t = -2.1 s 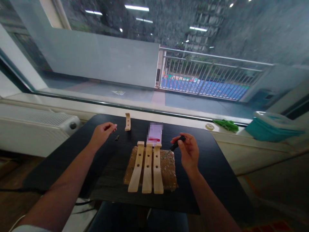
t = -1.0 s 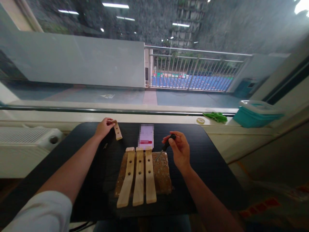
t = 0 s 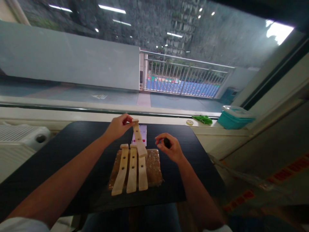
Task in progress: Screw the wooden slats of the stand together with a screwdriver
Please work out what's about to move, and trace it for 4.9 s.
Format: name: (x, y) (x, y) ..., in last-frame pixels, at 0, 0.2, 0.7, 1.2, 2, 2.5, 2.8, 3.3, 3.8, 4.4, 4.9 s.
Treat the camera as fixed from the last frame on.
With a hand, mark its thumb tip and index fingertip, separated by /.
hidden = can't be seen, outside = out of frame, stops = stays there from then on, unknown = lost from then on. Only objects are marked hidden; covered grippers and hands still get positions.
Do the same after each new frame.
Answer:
curved wooden slat: (139, 139) (147, 146) (154, 157) (151, 165) stops
black-handled screwdriver: (166, 142) (167, 153) hidden hidden hidden hidden hidden hidden hidden hidden hidden
left hand: (135, 122)/(131, 123) (143, 126)/(139, 127) (149, 136)/(152, 134) (151, 144)/(151, 147) stops
right hand: (156, 145)/(156, 140) (154, 166)/(152, 152) (156, 180)/(156, 169) (154, 190)/(154, 179) (154, 193)/(153, 175) (154, 191)/(154, 175) (155, 189)/(155, 175) (155, 189)/(155, 175) (155, 189)/(155, 175) (154, 191)/(154, 176) (154, 192)/(153, 176)

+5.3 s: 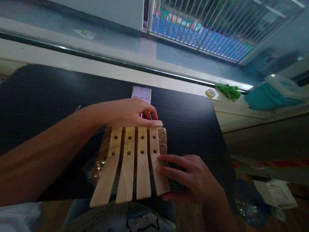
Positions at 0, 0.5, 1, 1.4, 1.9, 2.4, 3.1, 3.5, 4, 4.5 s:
right hand: (161, 200)/(159, 170) (160, 201)/(159, 171) (161, 210)/(159, 170) (161, 204)/(158, 169) (162, 204)/(158, 170) (162, 208)/(157, 168) (162, 205)/(157, 169) (164, 201)/(158, 169) (163, 205)/(158, 169) (162, 202)/(158, 168)

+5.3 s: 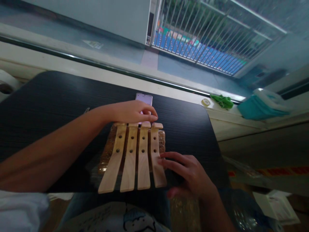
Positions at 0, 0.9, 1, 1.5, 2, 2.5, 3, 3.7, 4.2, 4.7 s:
black-handled screwdriver: hidden (201, 122) (201, 123) (198, 123) (195, 126) (196, 125) (197, 125) (195, 126) (194, 128) (193, 128)
small dark screw: (86, 111) (81, 111) (81, 113) (82, 112) (79, 105) (72, 103) (73, 102) (84, 102) (149, 140) (158, 139)
left hand: (155, 119)/(155, 121) (88, 113)/(86, 111) (90, 116)/(87, 112) (86, 114)/(85, 114) (79, 107)/(79, 106) (73, 101)/(73, 99) (72, 101)/(71, 100) (82, 98)/(80, 96) (141, 140)/(141, 137) (151, 140)/(152, 139)
right hand: (165, 203)/(158, 162) (191, 121)/(196, 114) (192, 121)/(197, 114) (194, 120)/(196, 114) (192, 120)/(195, 114) (191, 122)/(193, 115) (192, 121)/(194, 115) (192, 121)/(194, 116) (196, 121)/(193, 118) (196, 120)/(194, 121)

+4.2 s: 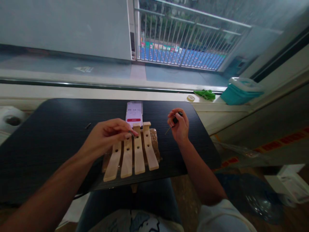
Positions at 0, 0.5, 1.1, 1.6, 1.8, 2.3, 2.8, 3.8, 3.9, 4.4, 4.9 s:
black-handled screwdriver: (176, 120) (175, 120) (174, 121) (174, 121) (171, 127) (159, 134) stops
small dark screw: (135, 132) (145, 133) (141, 134) (131, 125) (128, 125) (132, 130) (138, 135) (150, 135) stops
left hand: (131, 136)/(130, 133) (141, 135)/(142, 135) (138, 135)/(140, 133) (129, 127)/(129, 124) (128, 126)/(126, 123) (131, 132)/(132, 131) (136, 136)/(138, 135) (146, 137)/(149, 137) (147, 137)/(149, 137) (147, 136)/(148, 136) (146, 135)/(144, 139)
right hand: (176, 114)/(174, 112) (175, 113)/(174, 114) (175, 112)/(174, 114) (174, 113)/(173, 115) (158, 130)/(159, 128) (148, 143)/(146, 135) (148, 142)/(146, 137) (148, 142)/(148, 138) stops

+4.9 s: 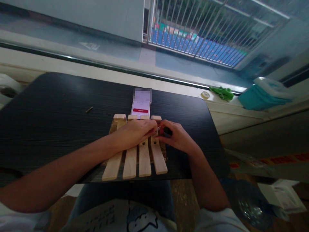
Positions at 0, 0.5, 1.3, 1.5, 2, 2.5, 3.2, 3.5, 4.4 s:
black-handled screwdriver: (168, 131) (169, 132) (168, 133) (168, 133) (168, 134) (169, 133) (177, 121) (169, 119) (164, 120)
left hand: (153, 130)/(150, 134) (153, 131)/(151, 134) (148, 141)/(152, 140) (148, 142)/(151, 140) (149, 141)/(152, 138) (150, 141)/(155, 135) (150, 140)/(158, 133) (151, 140)/(157, 133) (150, 141)/(157, 136)
right hand: (154, 139)/(157, 133) (157, 133)/(156, 133) (158, 131)/(154, 132) (158, 131)/(155, 132) (158, 131)/(157, 134) (159, 131)/(156, 132) (186, 106)/(179, 117) (171, 104)/(170, 116) (162, 104)/(165, 115)

